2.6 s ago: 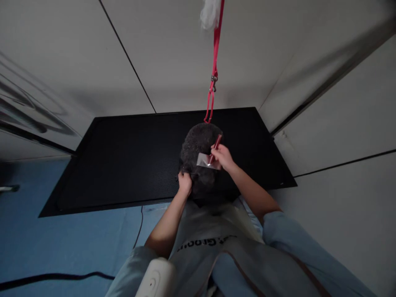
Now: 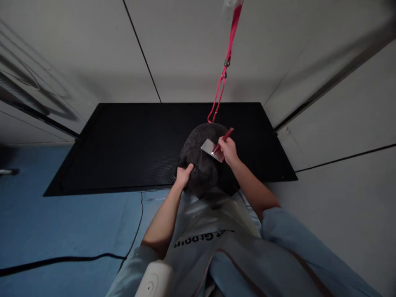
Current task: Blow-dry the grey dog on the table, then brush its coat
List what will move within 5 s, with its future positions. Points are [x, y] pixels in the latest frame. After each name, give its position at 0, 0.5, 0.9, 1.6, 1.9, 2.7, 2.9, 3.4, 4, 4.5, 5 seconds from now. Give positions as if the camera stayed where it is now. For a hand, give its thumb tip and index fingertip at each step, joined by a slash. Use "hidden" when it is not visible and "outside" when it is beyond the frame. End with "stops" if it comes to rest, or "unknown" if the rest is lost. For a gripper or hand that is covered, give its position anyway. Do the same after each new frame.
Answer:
slicker brush with red handle: [215, 148] [219, 161] [228, 165] [195, 198] [194, 202] [204, 214] [213, 202] [225, 186] [209, 157] [205, 148] [204, 149]
grey dog: [200, 157] [203, 152] [208, 153] [201, 151] [200, 152] [202, 153] [202, 152] [205, 150] [204, 145] [198, 155] [201, 151]
left hand: [193, 163]/[190, 157] [198, 181]/[206, 176] [203, 181]/[206, 177] [182, 160]/[178, 166] [180, 160]/[175, 168] [181, 160]/[178, 164] [190, 175]/[193, 170] [199, 175]/[201, 172] [194, 165]/[193, 158] [191, 161]/[190, 159] [188, 151]/[189, 151]
right hand: [215, 142]/[217, 143] [223, 150]/[225, 153] [229, 159]/[230, 159] [211, 204]/[201, 201] [197, 214]/[196, 214] [205, 217]/[203, 216] [218, 219]/[211, 209] [225, 185]/[225, 184] [214, 146]/[216, 145] [205, 143]/[206, 141] [205, 144]/[207, 141]

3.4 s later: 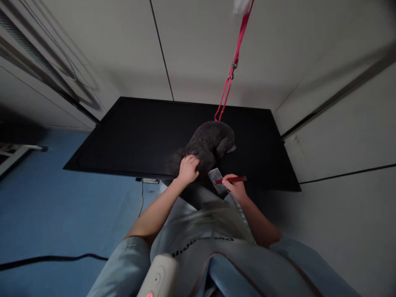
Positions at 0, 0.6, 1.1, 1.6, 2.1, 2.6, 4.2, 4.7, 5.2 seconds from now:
slicker brush with red handle: [221, 181] [208, 151] [205, 142] [205, 143] [214, 141] [214, 142] [200, 181] [196, 192] [203, 181]
grey dog: [207, 144] [205, 139] [199, 148] [202, 145] [206, 133] hidden [209, 139] [207, 145] [208, 141]
left hand: [197, 168]/[200, 165] [194, 156]/[194, 150] [191, 152]/[191, 151] [190, 143]/[191, 144] [194, 137]/[196, 138] unknown
right hand: [221, 179]/[221, 179] [214, 140]/[216, 140] [206, 136]/[208, 135] [206, 138]/[209, 136] [218, 137]/[220, 137] [223, 134]/[224, 135] [198, 189]/[193, 188] [194, 198]/[189, 197] [198, 189]/[195, 189]

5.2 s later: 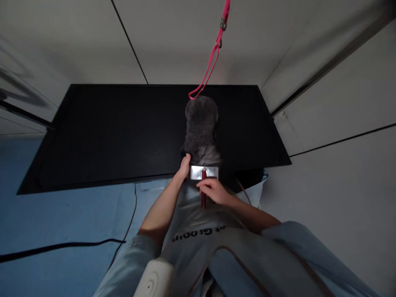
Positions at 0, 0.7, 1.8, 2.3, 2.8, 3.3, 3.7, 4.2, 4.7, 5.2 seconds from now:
slicker brush with red handle: [204, 177] [208, 169] [226, 147] [222, 144] [226, 154] [228, 149] [230, 147] [227, 134] [205, 126] [210, 131]
left hand: [194, 154]/[196, 159] [198, 156]/[195, 160] [199, 154]/[192, 159] [200, 153]/[191, 157] [199, 154]/[191, 156] [197, 155]/[190, 156] [197, 155]/[190, 157] [198, 157]/[199, 158] [199, 160]/[203, 160] [213, 152]/[213, 146]
right hand: [201, 186]/[197, 186] [205, 186]/[204, 189] [226, 146]/[227, 146] [223, 142]/[224, 139] [233, 146]/[235, 146] [230, 145]/[230, 145] [235, 141]/[233, 144] [229, 129]/[228, 133] [204, 121]/[206, 118] [213, 117]/[215, 115]

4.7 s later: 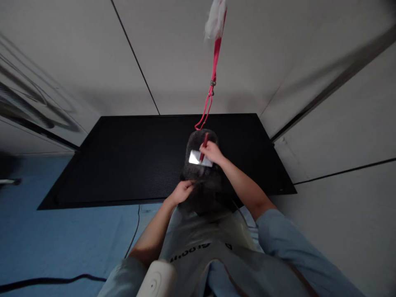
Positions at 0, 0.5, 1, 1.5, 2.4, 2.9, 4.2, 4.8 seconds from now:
slicker brush with red handle: [202, 155] [207, 159] [208, 160] [217, 157] [232, 177] [222, 169] [213, 175] [222, 177]
grey dog: [200, 163] [202, 157] [204, 156] [201, 159] [201, 157] [200, 157] [201, 159] [201, 160]
left hand: [195, 187]/[199, 186] [208, 180]/[209, 174] [215, 186]/[211, 188] [200, 189]/[198, 189] [207, 184]/[207, 185] [205, 175]/[199, 181] [209, 175]/[208, 177] [213, 165]/[212, 167]
right hand: [200, 151]/[203, 149] [209, 148]/[211, 146] [207, 152]/[208, 150] [217, 155]/[219, 154] [236, 173]/[236, 175] [230, 169]/[232, 167] [225, 164]/[227, 160] [233, 171]/[235, 169]

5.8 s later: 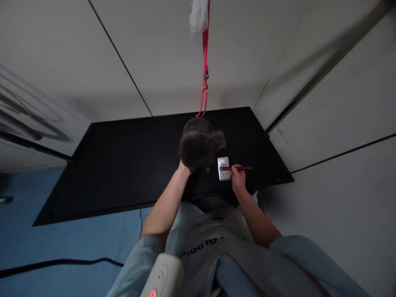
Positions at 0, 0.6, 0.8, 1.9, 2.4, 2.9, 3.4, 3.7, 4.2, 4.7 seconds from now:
slicker brush with red handle: [227, 168] [213, 171] [214, 170] [225, 165] [230, 155] [223, 160] [221, 173] [228, 163] [230, 163] [223, 159]
grey dog: [198, 153] [197, 154] [196, 159] [200, 167] [203, 166] [202, 167] [202, 165] [203, 166] [205, 165] [210, 144]
right hand: [232, 167]/[234, 168] [223, 163]/[224, 159] [216, 156]/[218, 149] [224, 169]/[223, 160] [228, 155]/[229, 147] [226, 157]/[227, 151] [228, 166]/[226, 159] [236, 162]/[235, 154] [241, 155]/[241, 151] [211, 163]/[216, 167]

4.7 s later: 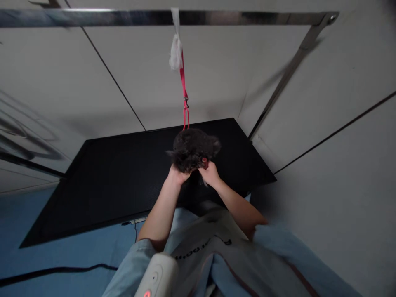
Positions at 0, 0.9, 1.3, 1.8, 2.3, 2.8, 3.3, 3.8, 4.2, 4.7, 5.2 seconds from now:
slicker brush with red handle: [205, 163] [213, 194] [199, 159] [196, 172] [192, 170] [203, 153] [194, 176] [200, 156] [202, 151] [186, 182] [199, 153]
grey dog: [193, 150] [201, 172] [193, 153] [195, 146] [194, 143] [193, 147] [196, 144] [193, 145] [189, 146] [191, 150] [187, 152]
left hand: [182, 152]/[190, 150] [201, 161]/[202, 162] [196, 130]/[198, 138] [194, 119]/[194, 132] [198, 118]/[196, 132] [208, 121]/[206, 134] [210, 117]/[208, 130] [207, 114]/[208, 127] [205, 116]/[204, 130] [206, 121]/[204, 133] [195, 123]/[193, 137]
right hand: [195, 167]/[199, 170] [211, 187]/[210, 191] [199, 183]/[193, 178] [194, 175]/[188, 175] [191, 177]/[185, 174] [195, 169]/[191, 168] [193, 177]/[188, 177] [196, 171]/[201, 167] [193, 171]/[194, 168] [188, 179]/[188, 181] [192, 176]/[193, 173]

